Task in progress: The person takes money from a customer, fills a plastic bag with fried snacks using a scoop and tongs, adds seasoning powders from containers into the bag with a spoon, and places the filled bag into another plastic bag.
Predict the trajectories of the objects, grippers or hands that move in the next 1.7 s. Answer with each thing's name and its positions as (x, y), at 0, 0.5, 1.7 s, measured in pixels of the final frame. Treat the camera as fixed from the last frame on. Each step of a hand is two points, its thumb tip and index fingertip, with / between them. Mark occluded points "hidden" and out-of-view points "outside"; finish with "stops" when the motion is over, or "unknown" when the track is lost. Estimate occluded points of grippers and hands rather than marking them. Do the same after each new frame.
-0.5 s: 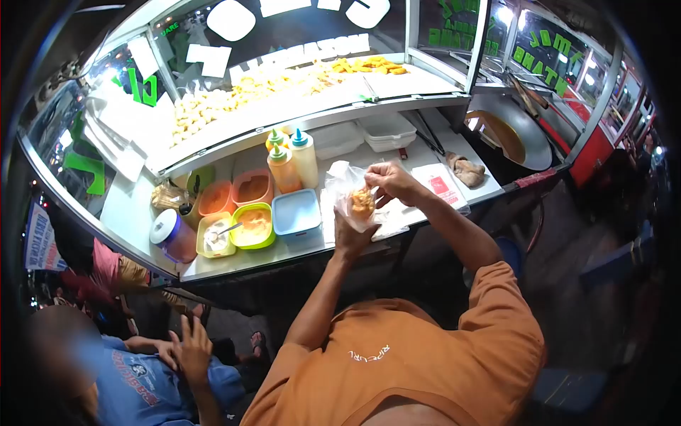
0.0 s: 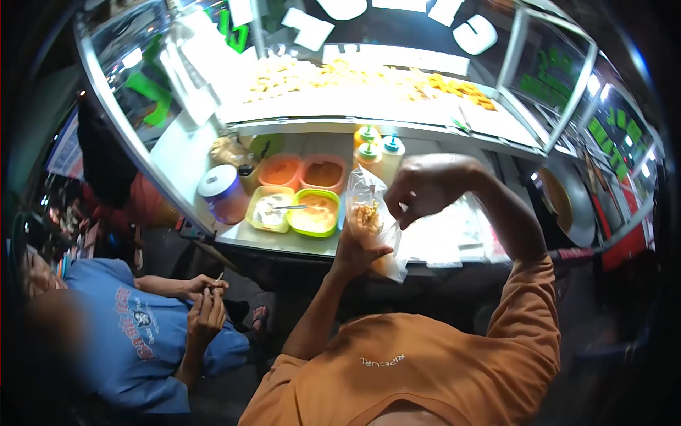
clear plastic bag of fried snacks: (367, 216) (245, 217) (264, 195)
left hand: (389, 250)/(368, 212) (279, 228)/(252, 214) (299, 209)/(251, 190)
right hand: (404, 229)/(404, 221) (225, 138)/(226, 137) (262, 134)/(250, 128)

